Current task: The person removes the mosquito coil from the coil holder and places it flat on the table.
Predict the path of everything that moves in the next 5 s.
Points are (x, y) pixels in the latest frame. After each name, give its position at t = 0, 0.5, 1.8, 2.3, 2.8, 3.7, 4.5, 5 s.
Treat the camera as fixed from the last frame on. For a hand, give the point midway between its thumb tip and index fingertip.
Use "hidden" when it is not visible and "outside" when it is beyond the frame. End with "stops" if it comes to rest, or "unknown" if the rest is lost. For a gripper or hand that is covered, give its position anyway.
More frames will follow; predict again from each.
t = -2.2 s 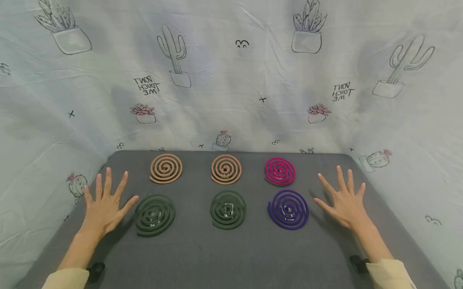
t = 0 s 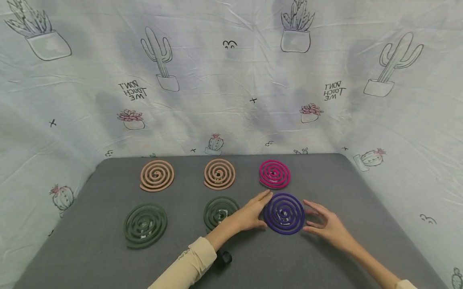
purple mosquito coil: (284, 214) (284, 214) (292, 216) (294, 215) (296, 215) (310, 218) (322, 220) (320, 224)
left hand: (268, 211) (270, 211) (275, 210) (279, 209) (282, 209) (295, 216) (308, 218) (305, 225)
right hand: (303, 217) (300, 218) (307, 214) (310, 211) (312, 214) (326, 217) (339, 219) (335, 221)

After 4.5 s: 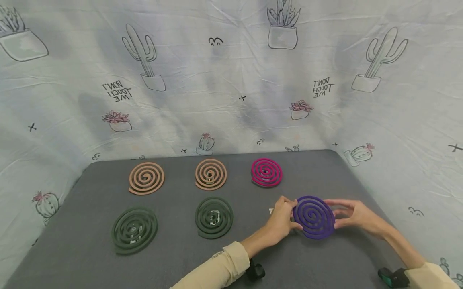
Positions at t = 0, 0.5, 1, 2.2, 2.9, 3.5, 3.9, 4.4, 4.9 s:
purple mosquito coil: (313, 218) (312, 221) (311, 223) (310, 223) (311, 223) (305, 222) stops
left hand: (299, 216) (297, 223) (297, 228) (297, 230) (296, 225) (296, 221) (283, 184) (264, 160) (252, 157)
right hand: (329, 215) (326, 218) (325, 219) (324, 220) (324, 220) (332, 211) (328, 190) (304, 174) (286, 166)

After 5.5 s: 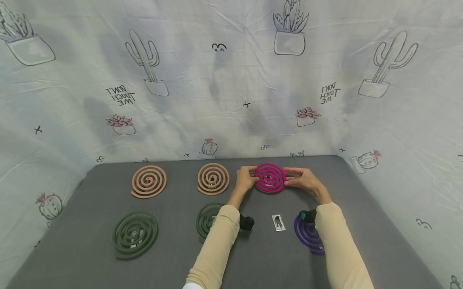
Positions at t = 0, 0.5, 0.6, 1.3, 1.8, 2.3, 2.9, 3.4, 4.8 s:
pink mosquito coil: (270, 177) (269, 178) (269, 178) (269, 176) (270, 175) (272, 175) (278, 178) (283, 178) (296, 180)
left hand: (256, 174) (256, 175) (255, 175) (255, 176) (256, 174) (258, 174) (265, 177) (269, 179) (282, 183)
right hand: (283, 178) (281, 179) (281, 179) (282, 178) (283, 176) (284, 175) (291, 179) (296, 179) (310, 181)

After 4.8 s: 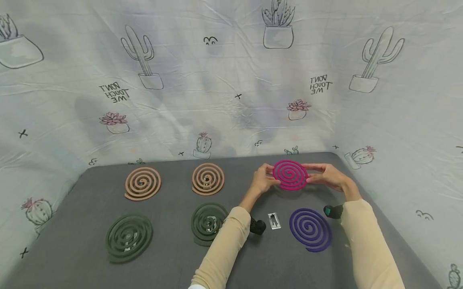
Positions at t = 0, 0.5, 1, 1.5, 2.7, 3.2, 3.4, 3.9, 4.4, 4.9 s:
pink mosquito coil: (290, 175) (292, 176) (292, 179) (292, 181) (292, 183) stops
left hand: (276, 176) (277, 178) (278, 180) (279, 182) (280, 185) stops
right hand: (303, 174) (305, 175) (304, 177) (304, 181) (303, 183) stops

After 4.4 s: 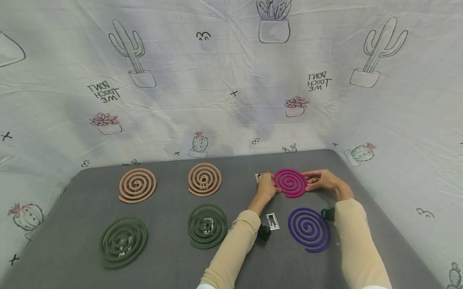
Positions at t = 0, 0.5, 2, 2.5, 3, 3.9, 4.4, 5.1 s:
left hand: (277, 185) (277, 185) (261, 185) (219, 206) (187, 219) (187, 228) stops
right hand: (303, 183) (303, 184) (303, 181) (289, 202) (256, 231) (222, 232) (218, 230) (217, 229)

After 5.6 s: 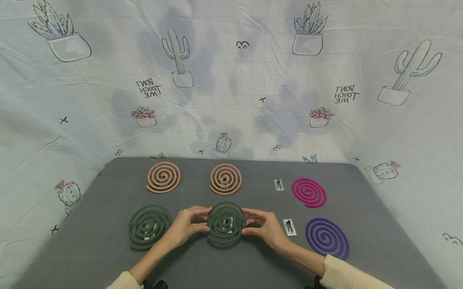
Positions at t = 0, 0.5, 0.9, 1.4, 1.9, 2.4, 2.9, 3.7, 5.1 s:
green mosquito coil: (226, 223) (230, 223) (234, 223) (242, 223) (248, 225) (254, 227) (258, 230) (260, 234) (259, 236)
left hand: (209, 222) (212, 222) (217, 223) (224, 223) (230, 225) (237, 227) (240, 231) (243, 233) (243, 237)
right hand: (239, 223) (243, 224) (248, 224) (255, 224) (262, 225) (269, 227) (273, 230) (274, 234) (272, 238)

